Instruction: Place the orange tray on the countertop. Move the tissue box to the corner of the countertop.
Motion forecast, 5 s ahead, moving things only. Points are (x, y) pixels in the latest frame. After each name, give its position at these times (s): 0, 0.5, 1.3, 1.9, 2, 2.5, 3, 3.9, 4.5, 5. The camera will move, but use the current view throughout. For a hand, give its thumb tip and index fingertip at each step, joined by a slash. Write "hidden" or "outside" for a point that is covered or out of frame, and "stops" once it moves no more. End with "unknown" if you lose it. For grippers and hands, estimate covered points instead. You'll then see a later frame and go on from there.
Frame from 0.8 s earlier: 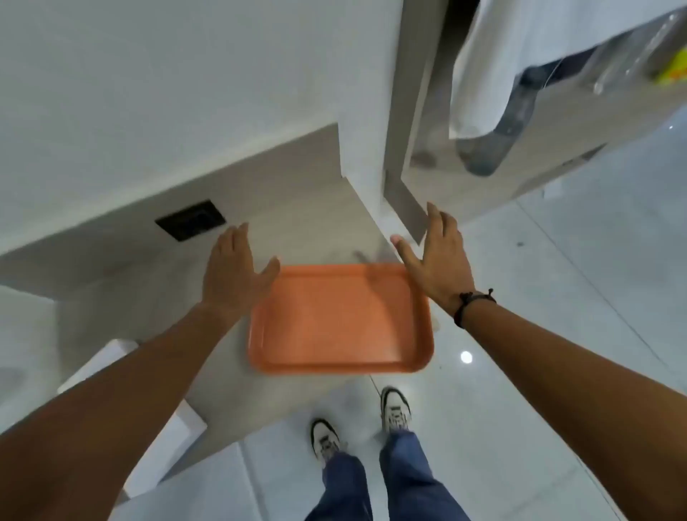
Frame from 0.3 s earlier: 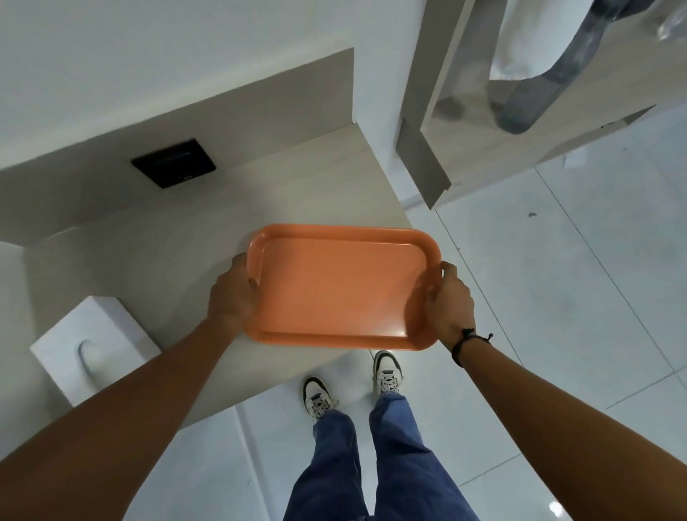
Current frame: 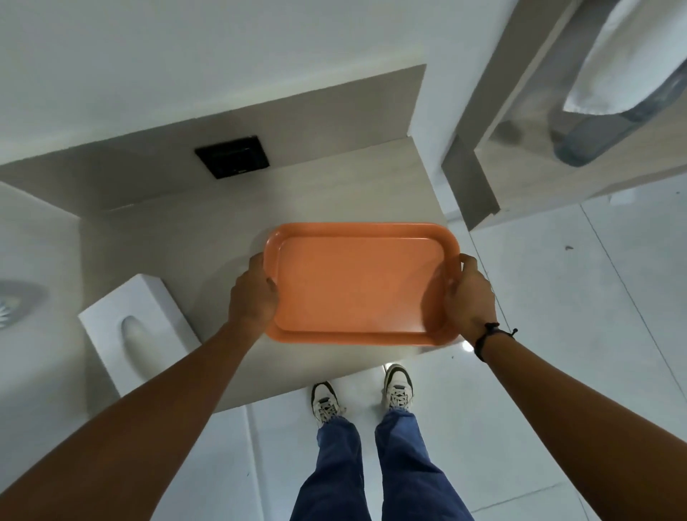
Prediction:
orange plastic tray: (362, 284) (303, 250) (301, 250) (296, 232) (293, 226) (285, 210) (276, 217) stops
white tissue box: (143, 342) (143, 342) (143, 342) (143, 342) (143, 342) (143, 342) (143, 342) (134, 318) (119, 261) (102, 269)
left hand: (267, 280)/(262, 258) (213, 273)/(205, 250) (283, 348)/(252, 317) (279, 327)/(245, 299) (278, 321)/(243, 293) (276, 302)/(237, 274) (215, 318)/(151, 303) (180, 332)/(108, 325) (152, 284)/(88, 261) (154, 323)/(103, 315)
right hand: (453, 276)/(458, 264) (395, 230)/(392, 214) (375, 317)/(372, 276) (370, 299)/(370, 264) (365, 291)/(367, 257) (352, 271)/(359, 238) (280, 317)/(274, 275) (218, 339)/(208, 298) (217, 341)/(208, 299) (139, 285)/(146, 277)

